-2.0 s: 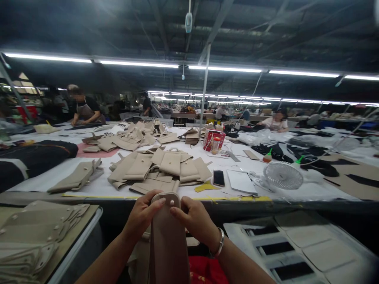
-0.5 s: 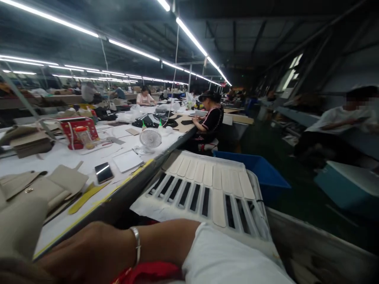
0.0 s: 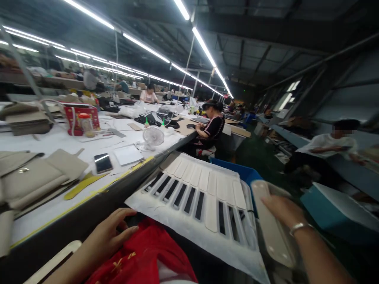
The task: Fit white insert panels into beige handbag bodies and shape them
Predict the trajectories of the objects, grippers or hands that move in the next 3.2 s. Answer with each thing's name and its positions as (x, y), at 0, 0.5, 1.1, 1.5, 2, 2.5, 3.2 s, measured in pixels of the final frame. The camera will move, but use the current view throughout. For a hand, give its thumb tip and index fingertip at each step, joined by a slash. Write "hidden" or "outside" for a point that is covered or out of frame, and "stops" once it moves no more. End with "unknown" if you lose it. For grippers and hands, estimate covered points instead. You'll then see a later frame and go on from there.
left hand: (132, 228)/(133, 215) outside outside outside unknown

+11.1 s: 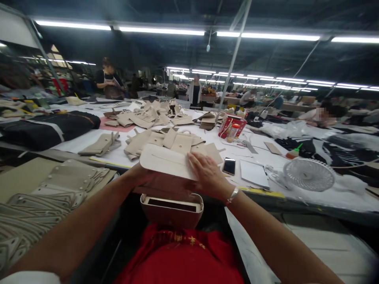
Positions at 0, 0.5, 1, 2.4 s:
white oval insert panel: (169, 163) (171, 175) (166, 185) (165, 199)
left hand: (165, 168)/(169, 161) (155, 190)/(157, 188) (138, 184)/(140, 181) (147, 195)/(145, 187)
right hand: (189, 185)/(191, 154) (191, 194)/(185, 171) (180, 202)/(176, 179) (175, 207)/(170, 193)

